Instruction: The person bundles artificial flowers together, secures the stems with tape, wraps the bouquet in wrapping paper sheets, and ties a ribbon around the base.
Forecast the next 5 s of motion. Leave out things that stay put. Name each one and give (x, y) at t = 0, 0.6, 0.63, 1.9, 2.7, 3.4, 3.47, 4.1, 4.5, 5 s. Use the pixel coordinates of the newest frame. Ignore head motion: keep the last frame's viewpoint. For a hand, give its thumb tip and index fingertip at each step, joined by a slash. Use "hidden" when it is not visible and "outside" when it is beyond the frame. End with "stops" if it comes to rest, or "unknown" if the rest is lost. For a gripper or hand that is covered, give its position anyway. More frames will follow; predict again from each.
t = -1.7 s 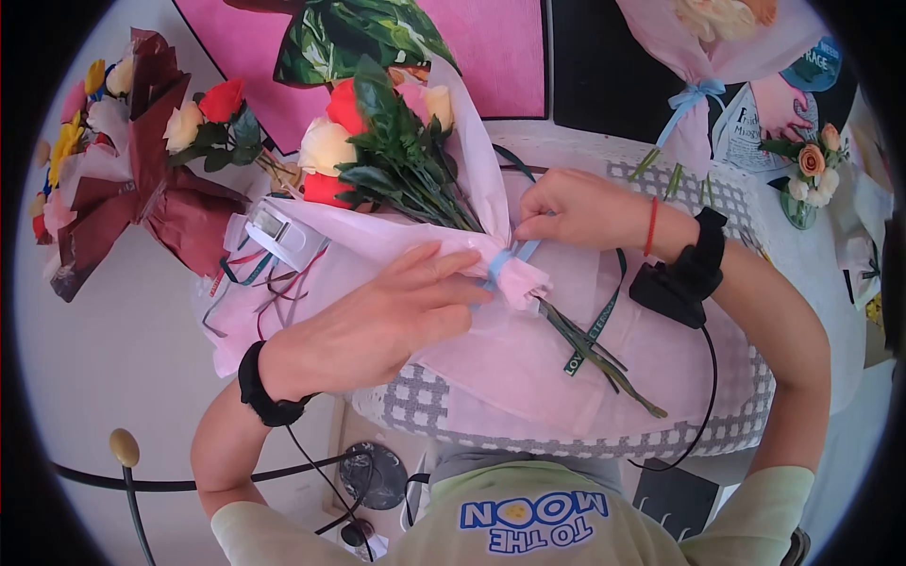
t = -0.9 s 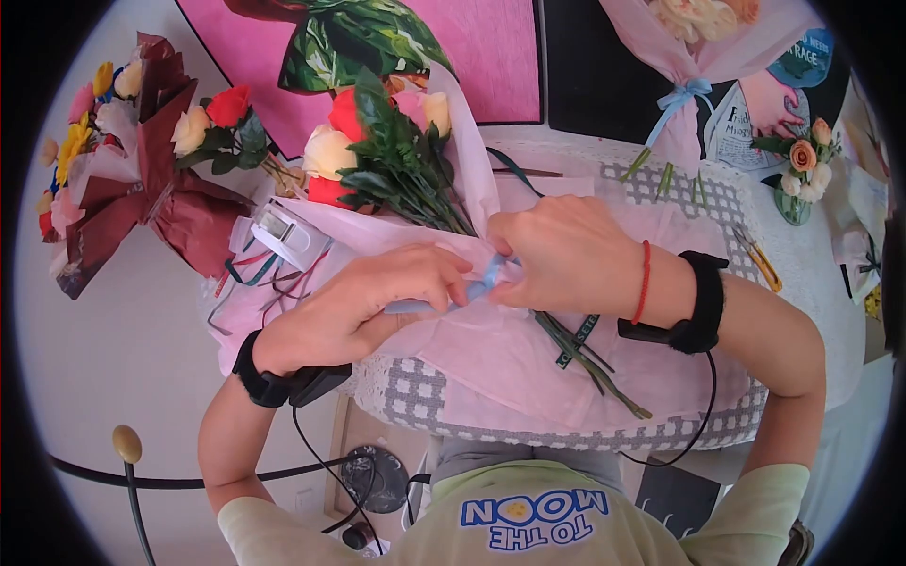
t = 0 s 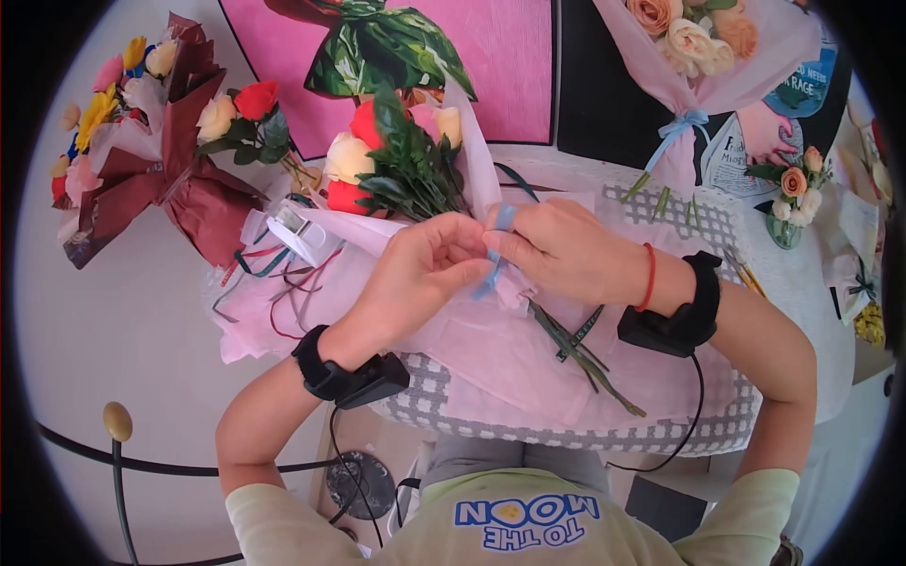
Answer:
light blue ribbon: (494, 258) (499, 251) (497, 249) (490, 277) (482, 275) (463, 227) (452, 218) (468, 239) stops
red and cream rose bouquet in pink paper: (439, 209) (446, 207) (445, 206) (440, 213) (434, 231) (422, 204) (416, 201) stops
left hand: (483, 264)/(489, 243) (500, 276)/(511, 261) (499, 277)/(510, 262) (457, 299)/(460, 299) (443, 322)/(447, 326) (441, 258)/(444, 274) (441, 245)/(446, 261) (462, 232)/(476, 249) (470, 227)/(478, 250) (466, 224)/(476, 254)
right hand: (497, 241)/(513, 248) (479, 232)/(458, 208) (479, 227)/(456, 204) (507, 251)/(518, 265) (519, 252)/(530, 256) (490, 225)/(494, 229) (485, 226)/(486, 228) (470, 225)/(473, 215) (469, 215)/(474, 210) (515, 220)/(509, 216)

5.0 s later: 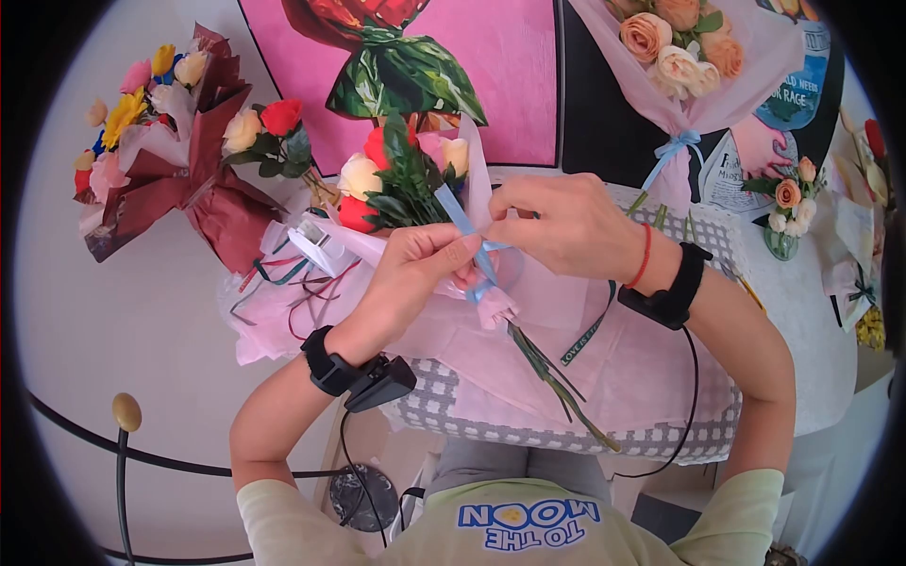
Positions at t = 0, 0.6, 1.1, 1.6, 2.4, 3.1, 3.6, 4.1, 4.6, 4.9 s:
light blue ribbon: (480, 255) (478, 255) (477, 258) (478, 260) (477, 279) (480, 276) (483, 287) stops
red and cream rose bouquet in pink paper: (430, 216) (429, 217) (445, 214) (445, 210) (444, 216) (447, 227) (441, 232) stops
left hand: (475, 237)/(484, 265) (474, 239)/(478, 270) (463, 243)/(476, 259) (467, 244)/(478, 249) (470, 277)/(494, 251) (460, 277)/(458, 265) (454, 294)/(438, 309) (440, 313)/(428, 325) (434, 316)/(423, 329) (442, 299)/(430, 311)
right hand: (518, 235)/(514, 231) (504, 238)/(504, 232) (490, 227)/(493, 229) (502, 292)/(514, 285) (491, 261)/(478, 264) (510, 250)/(510, 254) (524, 249)/(535, 252) (544, 249)/(548, 247) (550, 246)/(555, 247) (546, 248)/(552, 260)

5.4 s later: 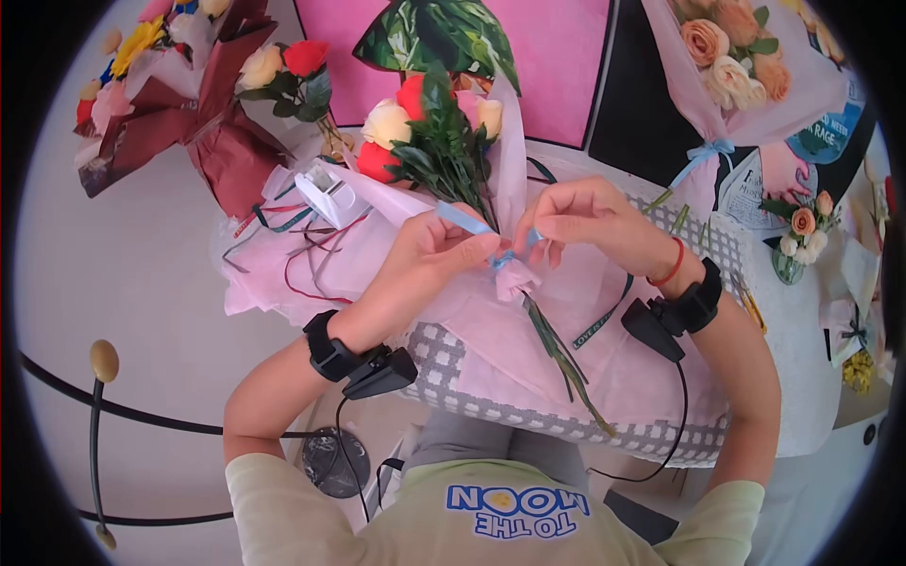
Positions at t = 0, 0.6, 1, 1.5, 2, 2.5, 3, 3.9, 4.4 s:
light blue ribbon: (501, 255) (500, 246) (510, 248) (515, 234) (510, 236) (502, 237) (505, 238) (513, 238) (507, 265)
left hand: (494, 237)/(495, 245) (499, 242)/(497, 238) (502, 249)/(504, 239) (508, 249)/(508, 243) (509, 247)/(508, 240) (499, 247)/(494, 235) (495, 255)/(500, 234) (490, 265)/(499, 241) (459, 270)/(474, 262)
right hand: (541, 224)/(543, 247) (535, 231)/(523, 222) (525, 222)/(517, 222) (526, 217)/(516, 218) (531, 237)/(518, 220) (513, 252)/(513, 248) (515, 233)/(519, 241) (533, 235)/(534, 243) (560, 251)/(548, 241)

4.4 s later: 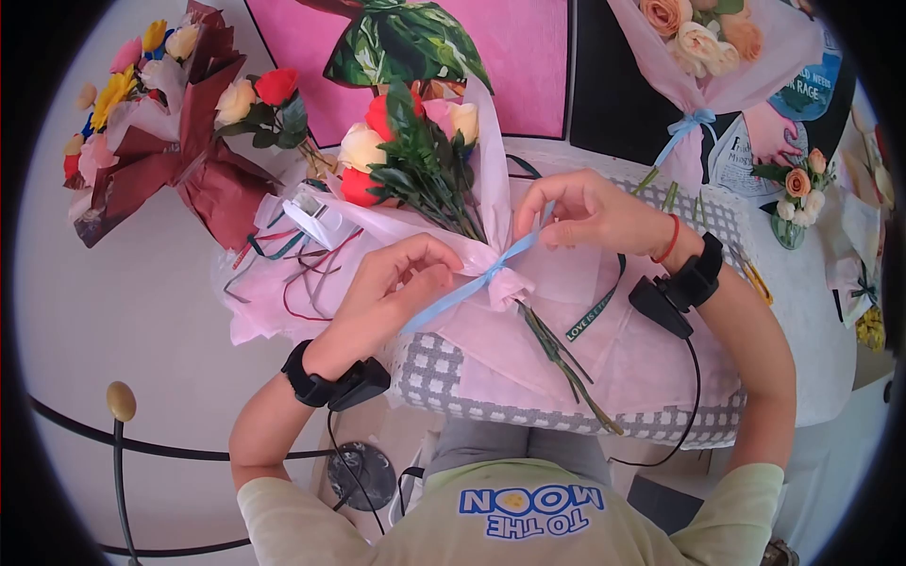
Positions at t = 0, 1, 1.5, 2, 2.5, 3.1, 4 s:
left hand: (444, 280)/(458, 269) (463, 300)/(466, 301) (469, 293)/(479, 283) (476, 280)/(486, 270) (487, 263)/(486, 250) (486, 268)/(488, 266) (482, 275)/(490, 266)
right hand: (543, 248)/(530, 239) (533, 227)/(521, 229) (521, 250)/(511, 247) (527, 258)/(523, 256) (519, 274)/(523, 272) (501, 277)/(510, 280) (503, 274)/(507, 255)

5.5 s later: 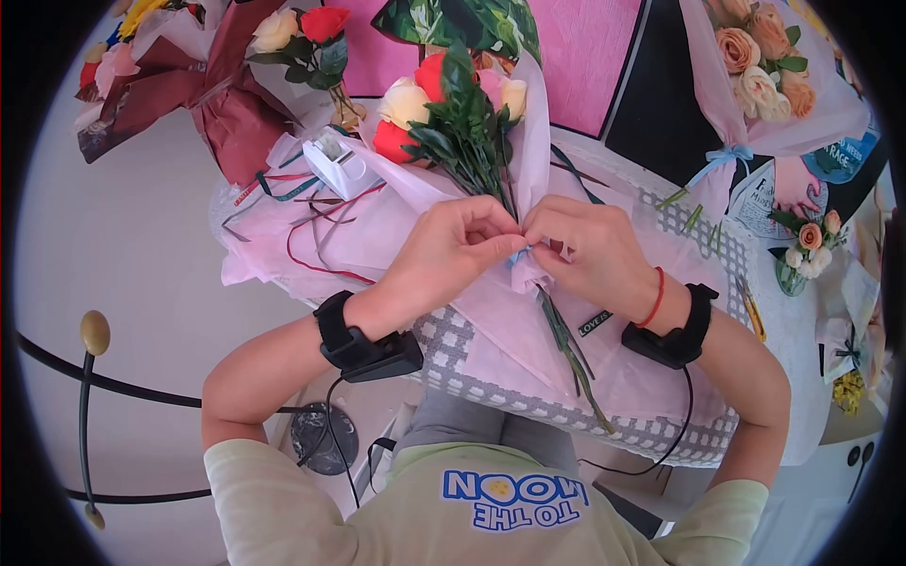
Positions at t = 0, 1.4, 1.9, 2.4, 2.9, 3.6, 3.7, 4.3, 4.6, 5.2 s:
left hand: (516, 245)/(518, 240) (506, 245)/(505, 239) (510, 243)/(509, 238) (509, 250)/(512, 231) (509, 252)/(514, 231) (496, 249)/(503, 235) (498, 250)/(505, 236) (502, 258)/(515, 244) (498, 264)/(509, 245) (493, 266)/(501, 251)

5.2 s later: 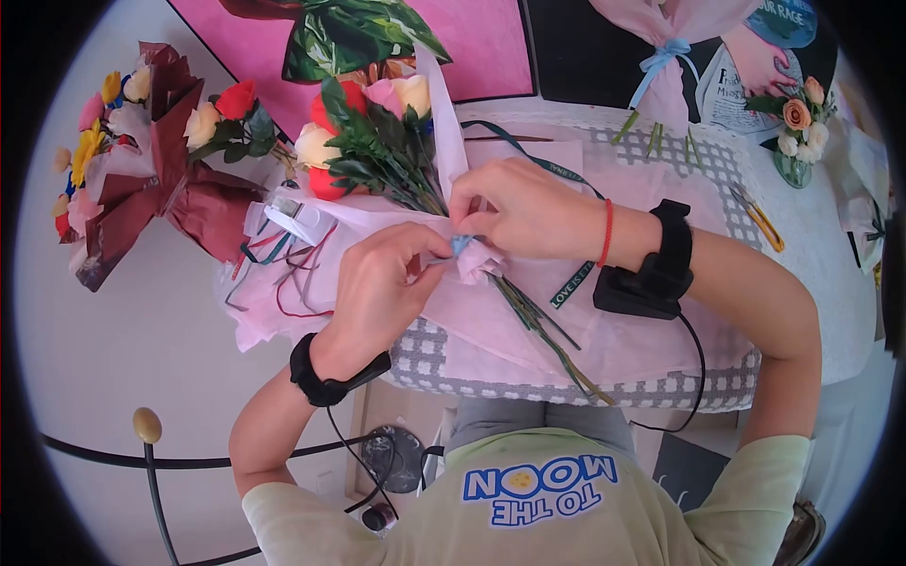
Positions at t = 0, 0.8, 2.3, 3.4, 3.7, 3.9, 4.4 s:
left hand: (439, 269)/(439, 252) (431, 261)/(440, 241) (446, 253)/(440, 250) (447, 261)/(435, 258) (445, 252)/(440, 253) stops
right hand: (469, 225)/(469, 225) (474, 222)/(474, 220) (475, 217)/(479, 214) (475, 226)/(490, 223) (481, 226)/(491, 228) (485, 226)/(489, 224) (484, 227)/(483, 222)

